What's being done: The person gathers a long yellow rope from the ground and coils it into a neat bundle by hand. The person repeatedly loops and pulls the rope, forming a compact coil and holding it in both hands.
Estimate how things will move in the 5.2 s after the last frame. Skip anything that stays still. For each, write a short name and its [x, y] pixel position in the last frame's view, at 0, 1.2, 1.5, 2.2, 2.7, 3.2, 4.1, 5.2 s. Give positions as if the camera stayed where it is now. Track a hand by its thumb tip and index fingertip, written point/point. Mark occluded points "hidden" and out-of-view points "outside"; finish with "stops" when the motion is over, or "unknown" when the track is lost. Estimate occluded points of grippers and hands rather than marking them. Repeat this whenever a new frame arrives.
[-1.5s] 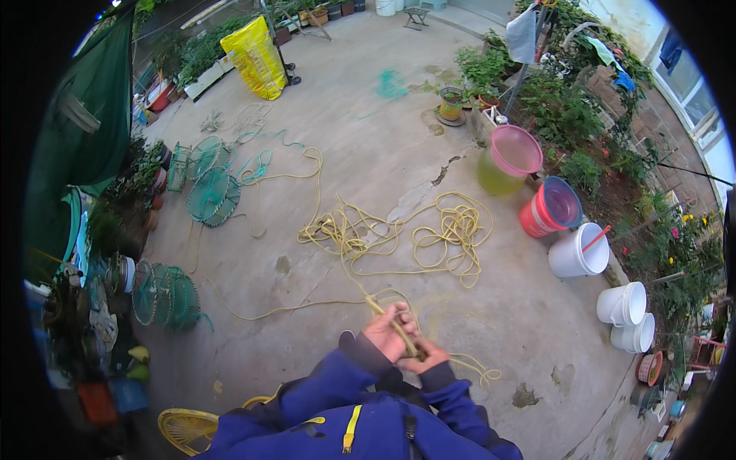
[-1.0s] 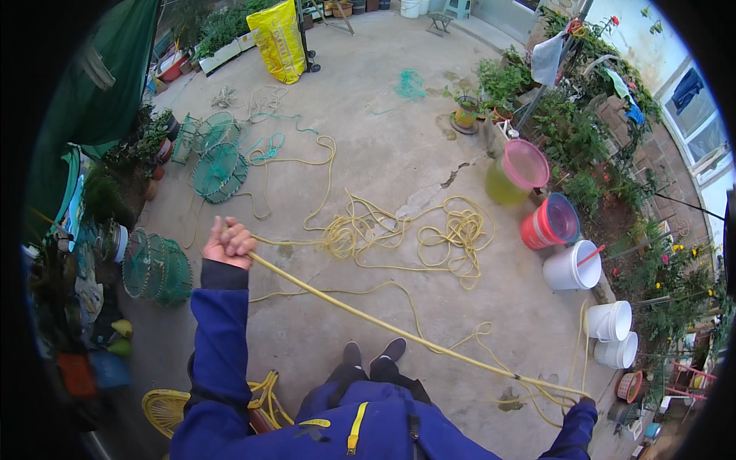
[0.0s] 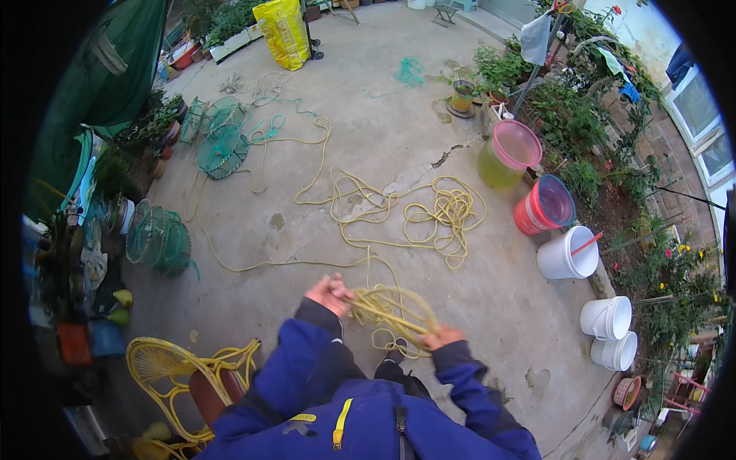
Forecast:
long yellow rope: [389, 313] [318, 219] [343, 214] [401, 314] [419, 300] [406, 309] [393, 314] [361, 282]
left hand: [327, 270]/[341, 272] outside/[174, 12] [225, 19]/[245, 16] [255, 203]/[263, 210] [393, 330]/[411, 321] [398, 325]/[402, 310] [392, 300]/[395, 296] [350, 263]/[351, 260]
right hand: [424, 339]/[429, 336] [448, 415]/[454, 418] [464, 422]/[469, 425] [510, 390]/[510, 390] [445, 351]/[448, 338] [410, 349]/[404, 324] [415, 346]/[419, 336] [562, 358]/[550, 368]

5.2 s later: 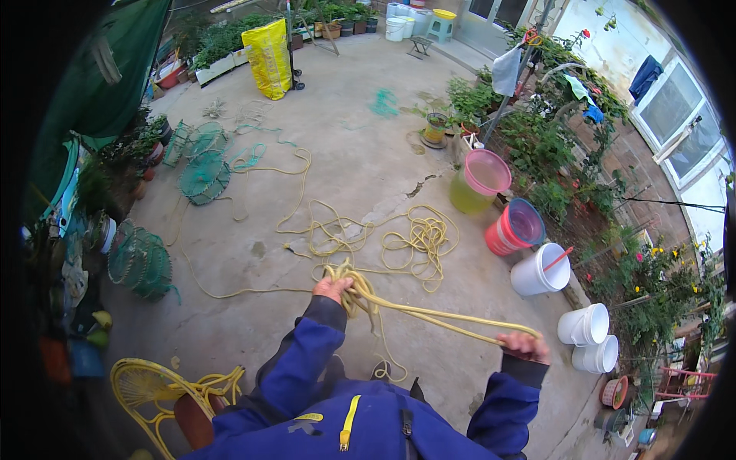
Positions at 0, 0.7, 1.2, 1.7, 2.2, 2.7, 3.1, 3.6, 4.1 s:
long yellow rope: [362, 293] [367, 299] [377, 311] [352, 283] [375, 292] [376, 306] [376, 304] [377, 304] [410, 316]
left hand: [347, 280]/[348, 278] [367, 292]/[364, 288] [365, 295]/[367, 296] [331, 268]/[342, 269] [348, 280]/[369, 277] [364, 294]/[394, 289] [374, 324]/[390, 289] [371, 331]/[391, 287] [299, 278]/[306, 272]
right hand: [543, 341]/[534, 352] [432, 342]/[443, 327] [405, 321]/[409, 320] [464, 334]/[460, 331] [385, 351]/[384, 336] [376, 331]/[379, 305] [375, 339]/[375, 314] [374, 336]/[374, 310] [479, 323]/[476, 317]

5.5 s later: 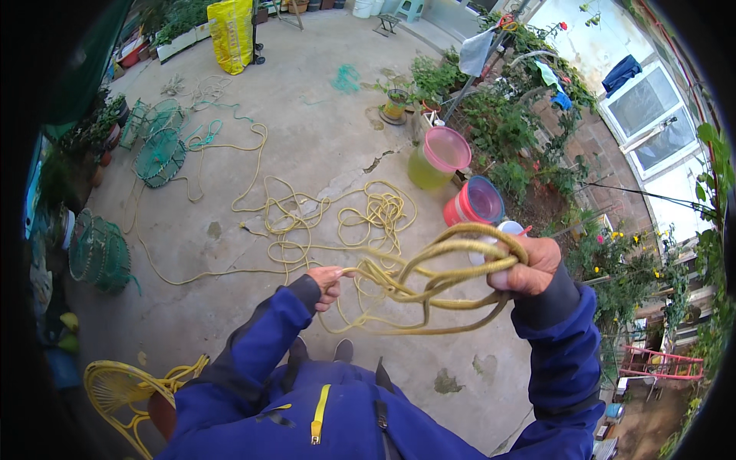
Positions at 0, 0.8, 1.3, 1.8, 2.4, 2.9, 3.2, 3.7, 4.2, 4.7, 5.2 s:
long yellow rope: [425, 279] [546, 206] [569, 250] [466, 284] [381, 268] [367, 234] [369, 238] [372, 234] [238, 246] [345, 264] [373, 263]
left hand: [339, 271]/[349, 278] [244, 272]/[247, 283] [236, 330]/[239, 327] [319, 283]/[319, 260] [351, 279]/[346, 272] [265, 239]/[260, 235] [261, 248]/[251, 242] [259, 255]/[259, 254] [192, 239]/[204, 249] [317, 281]/[327, 275] [298, 287]/[304, 270]
right hand: [501, 280]/[485, 254] [671, 209]/[666, 216] [618, 232]/[616, 240] [496, 278]/[492, 267] [424, 269]/[425, 259] [487, 240]/[492, 234] [493, 234]/[499, 229] [494, 236]/[494, 227] [566, 305]/[569, 306] [381, 304]/[397, 263] [434, 238]/[434, 233]

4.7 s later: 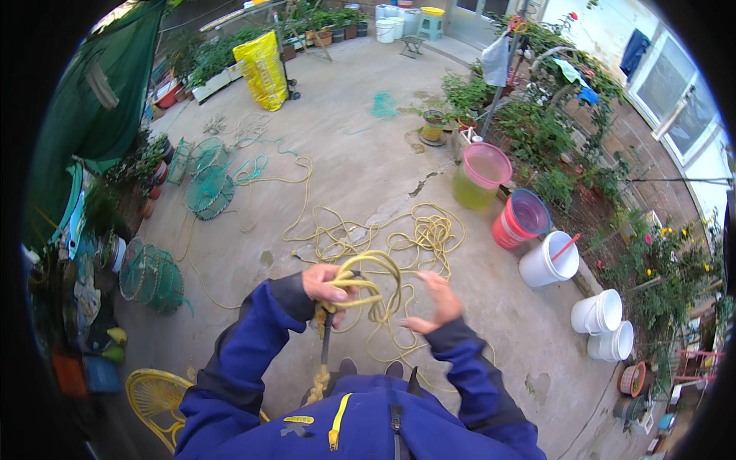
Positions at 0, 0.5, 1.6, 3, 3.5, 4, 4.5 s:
long yellow rope: [368, 282] [406, 282] [334, 290] [360, 288] [363, 312] [360, 286] [374, 286]
left hand: [340, 298]/[353, 293] [332, 305]/[339, 290] [315, 302]/[325, 300] [225, 247]/[227, 259] [220, 249]/[226, 254] [249, 273]/[264, 276] [291, 304]/[303, 297]
right hand: [413, 321]/[427, 281] [467, 254]/[467, 249] [370, 302]/[368, 274] [556, 343]/[559, 343] [516, 324]/[521, 327] [512, 309]/[505, 313] [503, 306]/[499, 306]

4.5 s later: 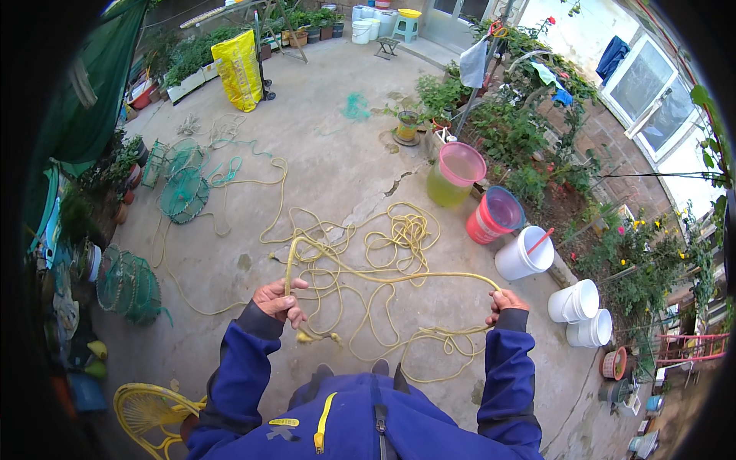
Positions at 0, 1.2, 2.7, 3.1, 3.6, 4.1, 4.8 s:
long yellow rope: [374, 279] [330, 292] [362, 308] [292, 270] [308, 272] [304, 292] [298, 282]
left hand: [293, 302]/[304, 294] [263, 285]/[263, 302] [342, 322]/[340, 327] [258, 266]/[257, 278] [191, 253]/[197, 261] [298, 293]/[305, 294] [203, 257]/[202, 273]
right hand: [494, 293]/[490, 293] [425, 320]/[438, 318] [439, 283]/[445, 282] [509, 304]/[520, 306] [520, 332]/[522, 338] [377, 337]/[383, 334] [514, 327]/[527, 326]

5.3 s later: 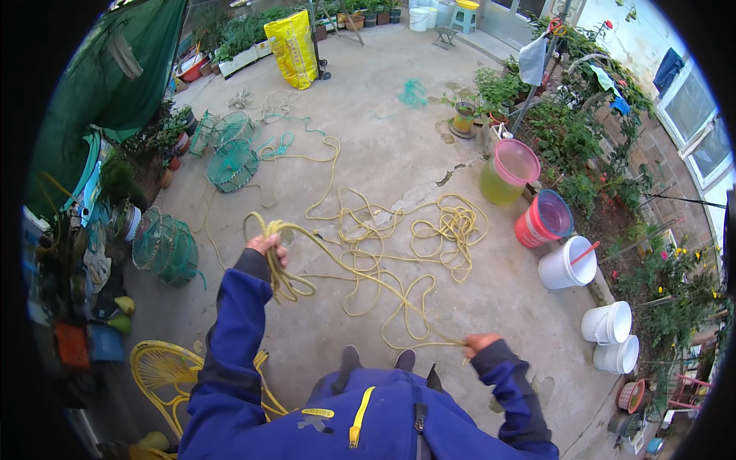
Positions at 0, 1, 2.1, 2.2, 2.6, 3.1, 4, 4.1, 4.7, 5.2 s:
long yellow rope: [301, 255] [303, 266] [392, 297] [395, 302] [311, 267] [274, 268] [308, 281] [278, 264] [256, 281] [360, 297]
left hand: [272, 235]/[275, 245] [217, 235]/[215, 238] [381, 314]/[394, 317] [380, 316]/[389, 315] [236, 236]/[238, 250] [266, 262]/[267, 264] [275, 270]/[268, 270] [249, 255]/[245, 257] [237, 261]/[232, 270] [363, 327]/[373, 312]
right hand: [467, 351]/[469, 347] [583, 351]/[591, 355] [416, 281]/[417, 275] [441, 280]/[447, 276] [564, 326]/[574, 325] [480, 359]/[478, 355] [534, 325]/[544, 326] [562, 327]/[570, 328] [539, 332]/[541, 334] [395, 342]/[395, 336]

